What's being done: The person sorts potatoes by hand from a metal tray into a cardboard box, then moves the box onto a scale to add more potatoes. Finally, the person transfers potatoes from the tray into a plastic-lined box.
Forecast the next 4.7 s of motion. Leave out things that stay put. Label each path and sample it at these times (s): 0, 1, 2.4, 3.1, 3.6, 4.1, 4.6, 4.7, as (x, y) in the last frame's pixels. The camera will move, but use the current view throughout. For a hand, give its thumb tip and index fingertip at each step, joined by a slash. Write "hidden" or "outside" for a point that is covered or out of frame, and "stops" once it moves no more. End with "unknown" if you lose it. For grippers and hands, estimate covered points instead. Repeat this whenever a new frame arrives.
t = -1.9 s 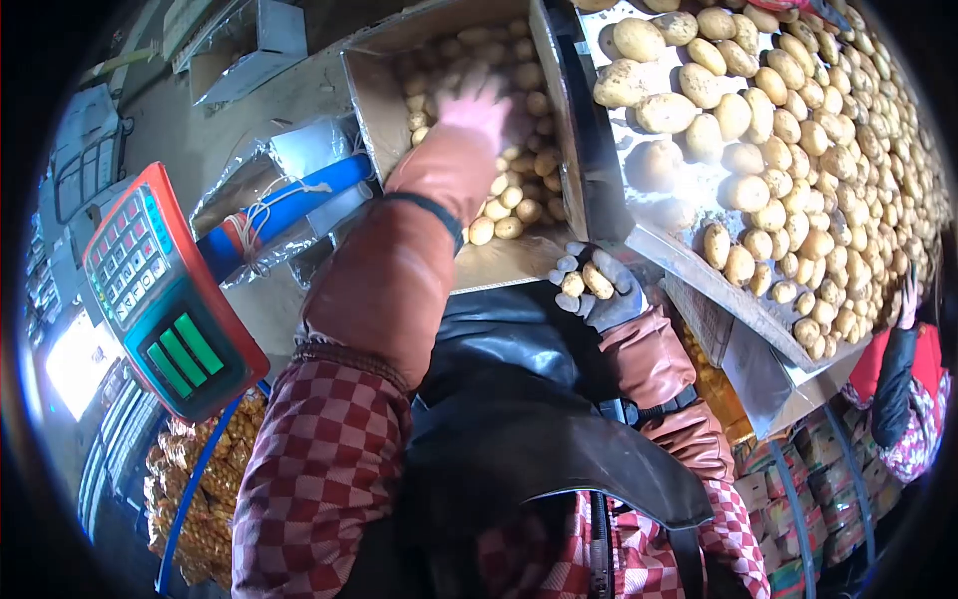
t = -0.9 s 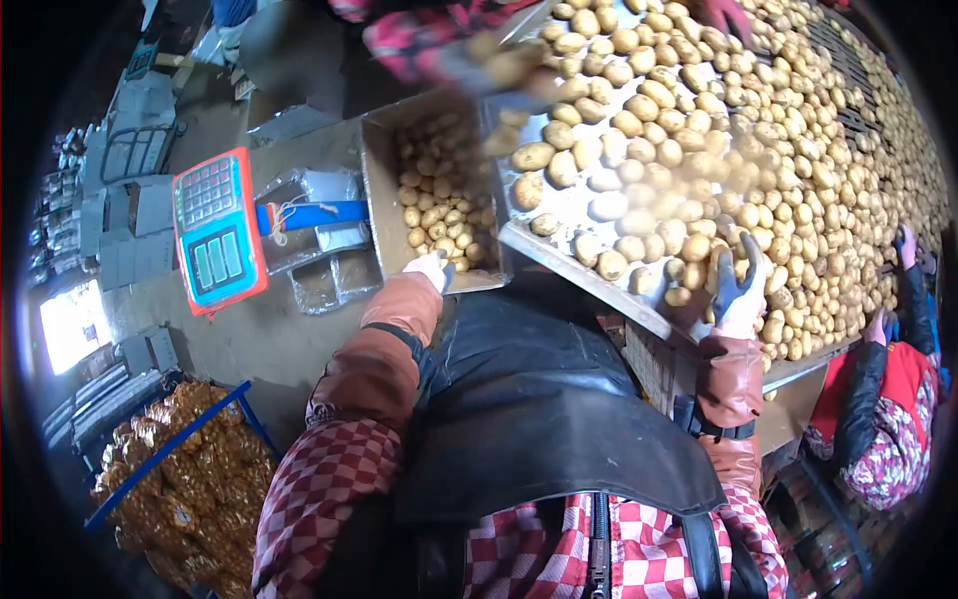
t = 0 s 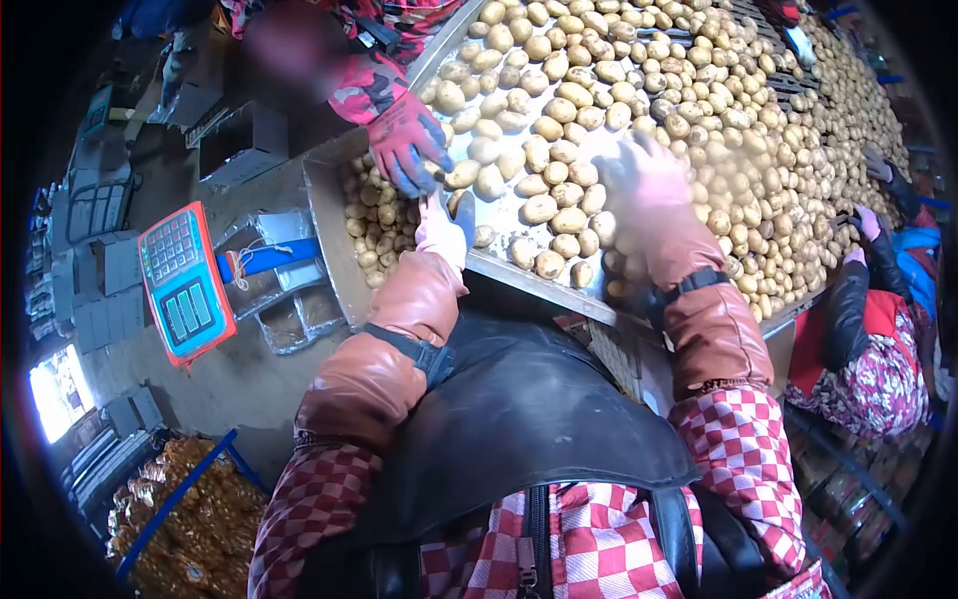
handful of potatoes: hidden hidden hidden (640, 259) (702, 211) (656, 196) (656, 204) (650, 206)
left hand: (461, 201)/(438, 184) (578, 265)/(588, 240) (596, 263)/(600, 236) (646, 214)/(643, 213) (531, 142)/(533, 112) (528, 133)/(515, 96) (537, 136)/(515, 112) (532, 137)/(513, 111)
right hand: (622, 161)/(630, 142) (722, 306)/(743, 284) (677, 203)/(675, 192) (644, 218)/(616, 207) (720, 193)/(702, 175) (666, 177)/(647, 161) (656, 188)/(644, 173) (651, 189)/(639, 175)

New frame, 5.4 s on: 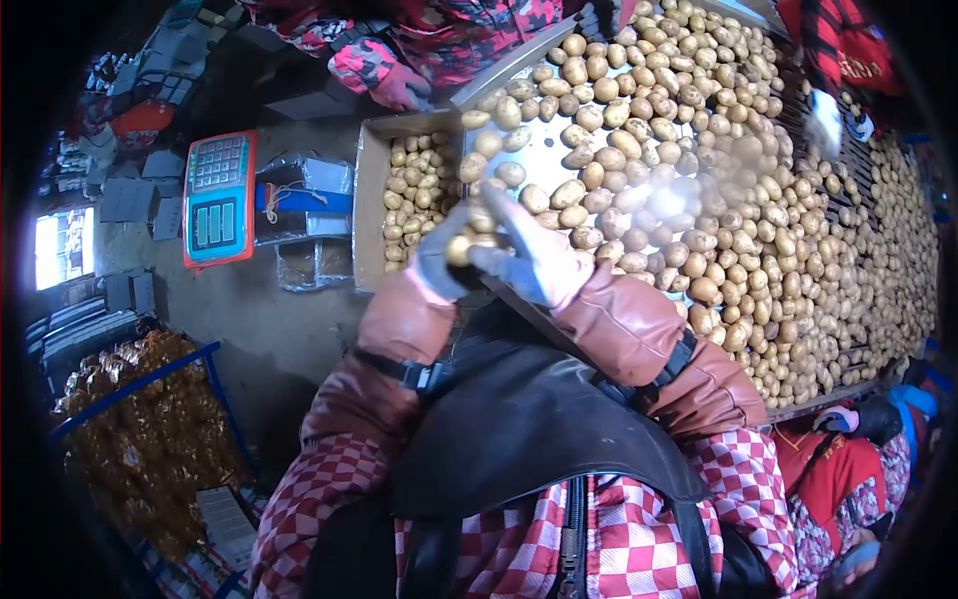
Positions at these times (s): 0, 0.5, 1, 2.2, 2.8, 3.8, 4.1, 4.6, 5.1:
left hand: (481, 214)/(495, 212) (489, 222)/(486, 210) (644, 279)/(668, 254) (571, 254)/(579, 241) (586, 306)/(603, 292) (474, 210)/(476, 190) (596, 168)/(584, 153) (680, 323)/(681, 293) (655, 327)/(668, 294)
right hand: (486, 253)/(500, 192) (653, 282)/(656, 263) (703, 357)/(725, 334) (663, 301)/(664, 294) (688, 339)/(688, 321) (684, 320)/(694, 294) (725, 361)/(733, 346) (695, 371)/(702, 355) (687, 319)/(693, 299)

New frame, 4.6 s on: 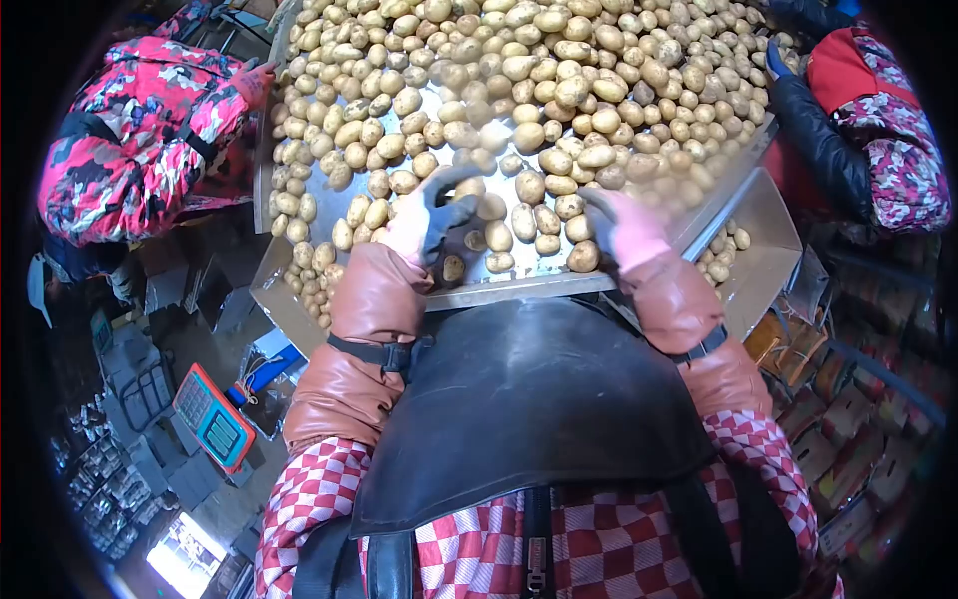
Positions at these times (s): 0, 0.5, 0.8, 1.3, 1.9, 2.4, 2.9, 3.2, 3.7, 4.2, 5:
oval yellow potato: (467, 190) (459, 208) (458, 215) hidden hidden hidden hidden hidden hidden hidden hidden
pair of blemished potatoes: hidden hidden (551, 211) (623, 276) (786, 305) hidden hidden hidden hidden hidden hidden
left hand: (481, 198)/(477, 173) (474, 225)/(463, 188) (469, 236)/(455, 203) (531, 250)/(546, 210) (537, 229)/(543, 209) (434, 195)/(476, 192) (302, 288)/(289, 280) (412, 155)/(387, 129) (471, 109)/(458, 79) (494, 166)/(491, 128) (528, 217)/(536, 179)
right hand: (598, 211)/(591, 190) (544, 179)/(536, 158) (547, 191)/(529, 178) (624, 228)/(589, 231) (820, 300)/(803, 279) (548, 143)/(496, 159) (527, 134)/(523, 116) (556, 128)/(552, 101) (553, 180)/(536, 163) (519, 72)/(521, 53) (775, 178)/(780, 150)

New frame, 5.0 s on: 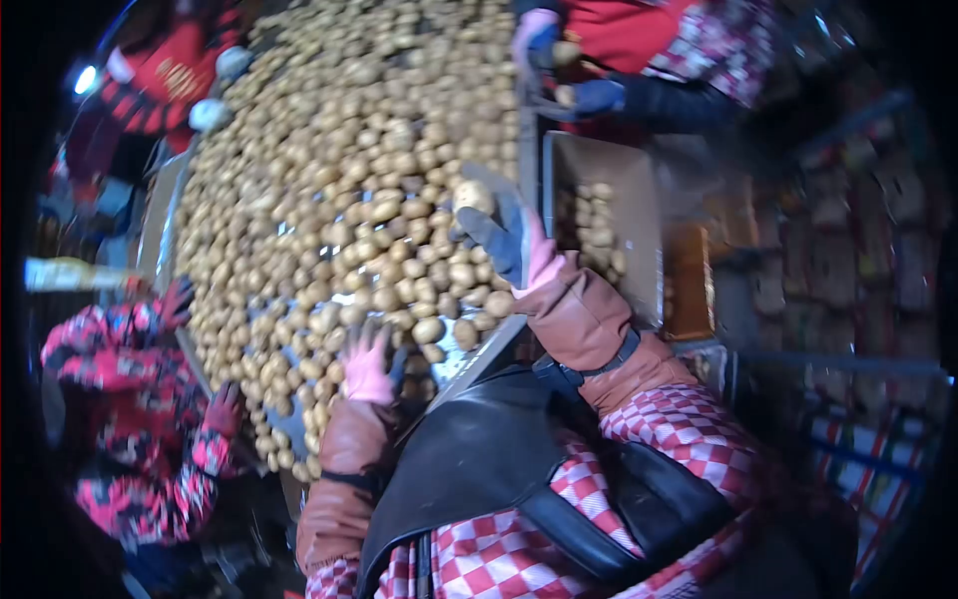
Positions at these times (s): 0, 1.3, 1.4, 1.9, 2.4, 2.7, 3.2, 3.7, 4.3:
left hand: (405, 352)/(390, 323) (377, 361)/(352, 339) (379, 362)/(356, 338) (431, 334)/(428, 300) (322, 259)/(304, 236) (366, 281)/(363, 268) (341, 299)/(368, 291) (338, 298)/(375, 285) (346, 300)/(376, 297)
right hand: (483, 206)/(484, 169) (434, 275)/(427, 247) (437, 221)/(433, 202) (461, 184)/(464, 165) (502, 169)/(510, 158) (470, 182)/(481, 162) (488, 151)/(489, 137) (415, 209)/(417, 199) (443, 152)/(447, 150)

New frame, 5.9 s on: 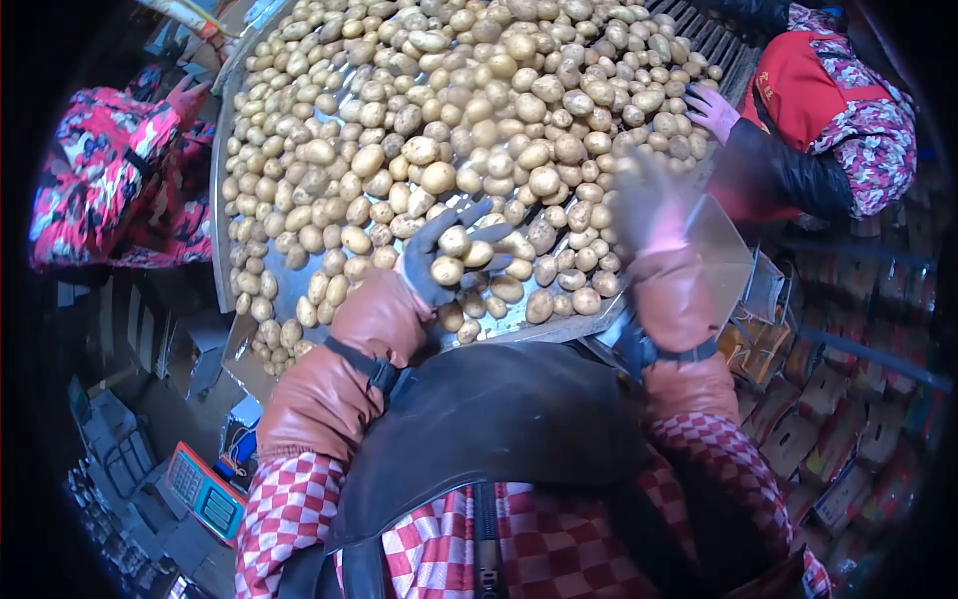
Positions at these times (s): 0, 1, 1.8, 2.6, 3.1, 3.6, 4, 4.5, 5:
left hand: (461, 220)/(497, 210) (267, 408)/(264, 401) (329, 357)/(300, 361) (289, 372)/(307, 344) (286, 390)/(264, 381) (426, 278)/(431, 247) (458, 214)/(459, 196) (343, 369)/(329, 350) (439, 303)/(443, 280)
right hand: (623, 180)/(634, 151) (492, 178)/(469, 161) (500, 177)/(478, 148) (372, 313)/(354, 299) (477, 214)/(477, 185) (529, 191)/(524, 157) (650, 216)/(626, 221) (508, 263)/(498, 239) (524, 274)/(516, 259)

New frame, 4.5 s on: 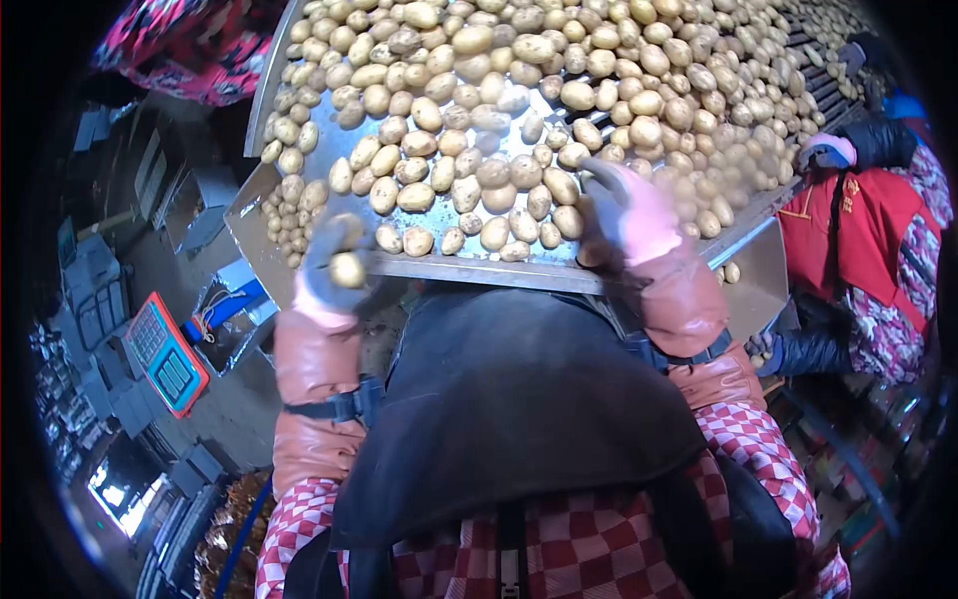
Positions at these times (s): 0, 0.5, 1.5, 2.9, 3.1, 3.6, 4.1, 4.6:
left hand: (366, 244)/(357, 217) (503, 203)/(518, 180) (517, 196)/(534, 178) (378, 198)/(375, 187) (365, 206)/(366, 194) (395, 199)/(449, 187) (324, 244)/(309, 228) (416, 163)/(415, 150)
right hand: (598, 188)/(594, 160) (595, 210)/(592, 192) (581, 197)/(589, 172) (579, 123)/(595, 86) (578, 130)/(587, 100) (471, 229)/(468, 162) (514, 225)/(513, 183) (532, 216)/(528, 182)

